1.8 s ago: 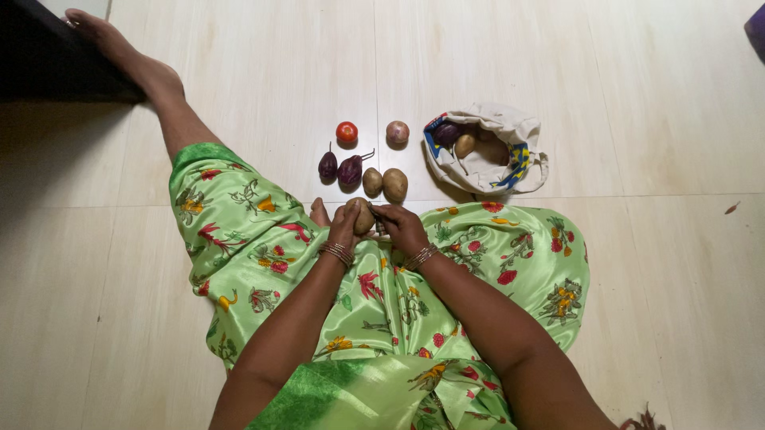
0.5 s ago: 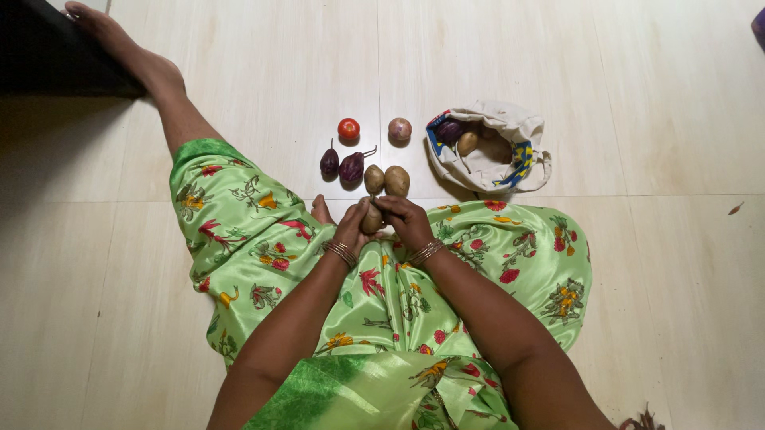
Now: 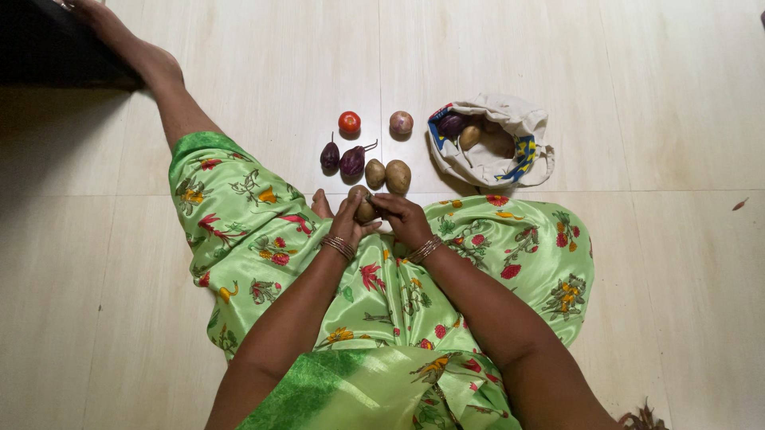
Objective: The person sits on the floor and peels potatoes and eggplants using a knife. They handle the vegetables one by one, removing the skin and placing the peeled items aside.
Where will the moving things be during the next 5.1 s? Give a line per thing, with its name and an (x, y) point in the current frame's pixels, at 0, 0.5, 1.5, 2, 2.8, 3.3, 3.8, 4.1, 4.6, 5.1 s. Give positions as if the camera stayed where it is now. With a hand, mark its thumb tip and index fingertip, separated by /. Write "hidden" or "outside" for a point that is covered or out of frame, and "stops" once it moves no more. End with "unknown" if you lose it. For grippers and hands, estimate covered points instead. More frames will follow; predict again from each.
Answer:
large brown potato: (362, 204) (358, 207) (371, 211) (375, 215) (363, 207) (375, 213) (366, 211) (371, 211) (373, 216) (361, 209)
left hand: (357, 194)/(362, 194) (351, 194)/(354, 192) (365, 195)/(374, 199) (372, 200)/(375, 200) (355, 194)/(361, 196) (368, 198)/(374, 198) (357, 196)/(362, 194) (360, 196)/(367, 194) (360, 197)/(372, 197) (346, 192)/(354, 193)

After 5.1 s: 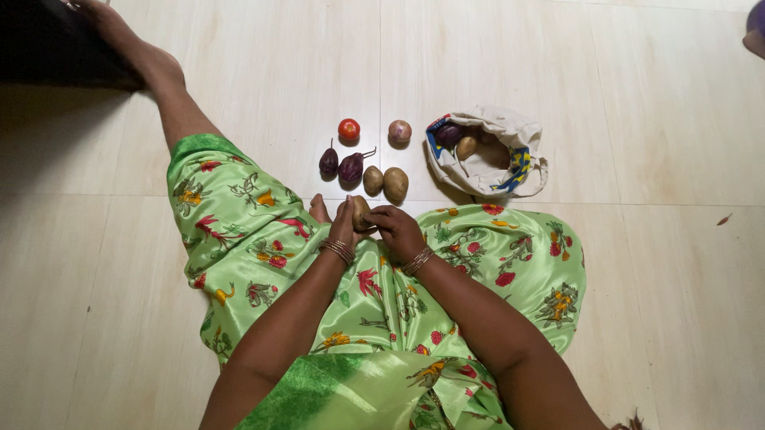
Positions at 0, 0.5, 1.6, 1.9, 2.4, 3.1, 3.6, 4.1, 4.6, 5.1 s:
left hand: (346, 197)/(354, 198) (345, 196)/(355, 202) (356, 199)/(365, 201) (356, 200)/(362, 200) (355, 200)/(356, 200) (371, 205)/(372, 208) (367, 203)/(370, 209) (366, 200)/(367, 206) (361, 198)/(366, 203) (375, 207)/(372, 207)
right hand: (380, 227)/(366, 216) (381, 223)/(371, 210) (386, 214)/(381, 200) (383, 220)/(375, 205) (383, 222)/(373, 205) (387, 214)/(379, 200) (388, 220)/(379, 206) (390, 225)/(377, 208) (388, 225)/(376, 209) (390, 218)/(383, 202)

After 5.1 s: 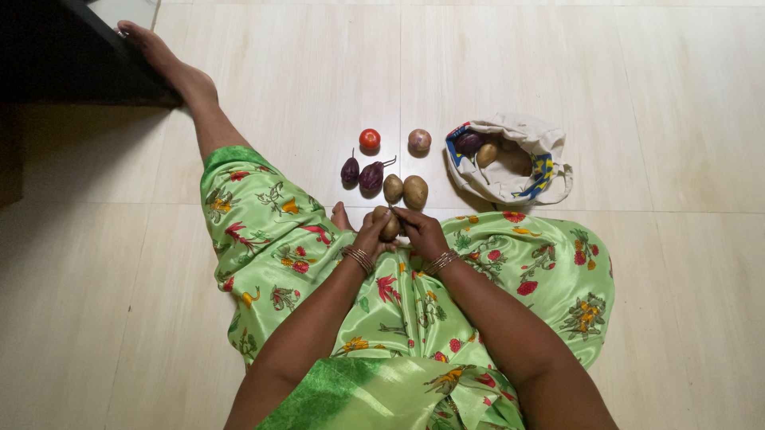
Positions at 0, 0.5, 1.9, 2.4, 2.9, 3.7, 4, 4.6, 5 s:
large brown potato: (386, 223) (391, 222) (376, 216) (380, 213) (381, 213) (383, 217) (376, 219) (374, 214) (381, 220)
left hand: (387, 212)/(385, 213) (391, 214)/(391, 214) (377, 211)/(371, 204) (382, 219)/(370, 200) (385, 219)/(370, 202) (393, 230)/(382, 207) (393, 230)/(379, 209) (390, 226)/(367, 204) (396, 235)/(380, 206)

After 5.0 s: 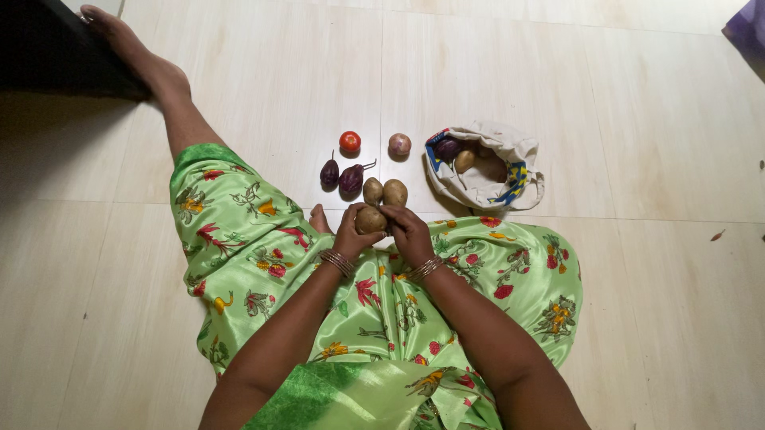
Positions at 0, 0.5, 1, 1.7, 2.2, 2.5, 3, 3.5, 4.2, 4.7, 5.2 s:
large brown potato: (371, 221) (369, 223) (366, 217) (358, 203) (365, 203) (369, 206) (359, 203) (369, 212) (369, 213) (373, 217) (359, 206)
left hand: (385, 236)/(369, 207) (384, 239)/(368, 212) (379, 225)/(366, 207) (358, 204)/(354, 191) (362, 204)/(363, 189) (362, 205)/(367, 189) (352, 199)/(358, 185) (366, 208)/(370, 197) (364, 205)/(367, 198) (364, 206)/(370, 201) (347, 199)/(351, 194)

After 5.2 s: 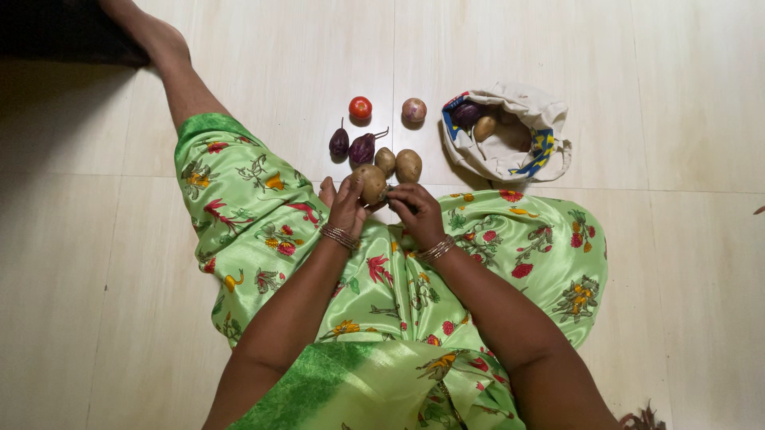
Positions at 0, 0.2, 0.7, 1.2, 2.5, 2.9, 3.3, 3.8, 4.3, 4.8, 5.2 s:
large brown potato: (369, 185) (387, 194) (370, 185) (375, 188) (382, 209) (376, 206) (389, 209) (372, 199) (380, 202) (390, 210) (376, 199)
small dark scraping blade: (388, 192) (405, 185) (388, 193) (388, 195) (395, 197) (376, 206) (396, 198) (372, 209) (389, 194) (393, 196) (383, 202)
left hand: (358, 179)/(362, 172) (375, 186)/(381, 179) (362, 181)/(368, 171) (368, 183)/(371, 174) (375, 191)/(389, 193) (362, 185)/(380, 192) (398, 211)/(398, 202) (359, 184)/(371, 184) (368, 188)/(378, 186) (380, 191)/(389, 196) (364, 185)/(371, 186)
right hand: (392, 202)/(390, 194) (411, 188)/(408, 181) (393, 203)/(390, 195) (395, 202)/(391, 195) (403, 201)/(397, 195) (389, 217)/(381, 201) (404, 203)/(398, 197) (385, 218)/(376, 207) (396, 202)/(391, 193) (402, 200)/(397, 191) (391, 211)/(386, 198)

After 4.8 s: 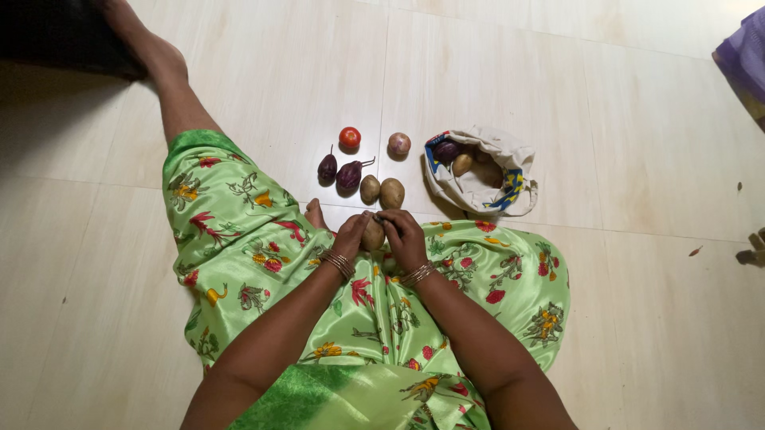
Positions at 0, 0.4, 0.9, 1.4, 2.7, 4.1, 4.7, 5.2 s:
large brown potato: (372, 233) (359, 222) (366, 221) (375, 228) (378, 227) (379, 234) (382, 233) (370, 220)
left hand: (364, 214)/(371, 220) (349, 207)/(355, 209) (353, 207)/(360, 207) (366, 216)/(372, 213) (369, 215)/(374, 211) (374, 220)/(379, 216) (380, 224)/(382, 216) (366, 210)/(367, 207)

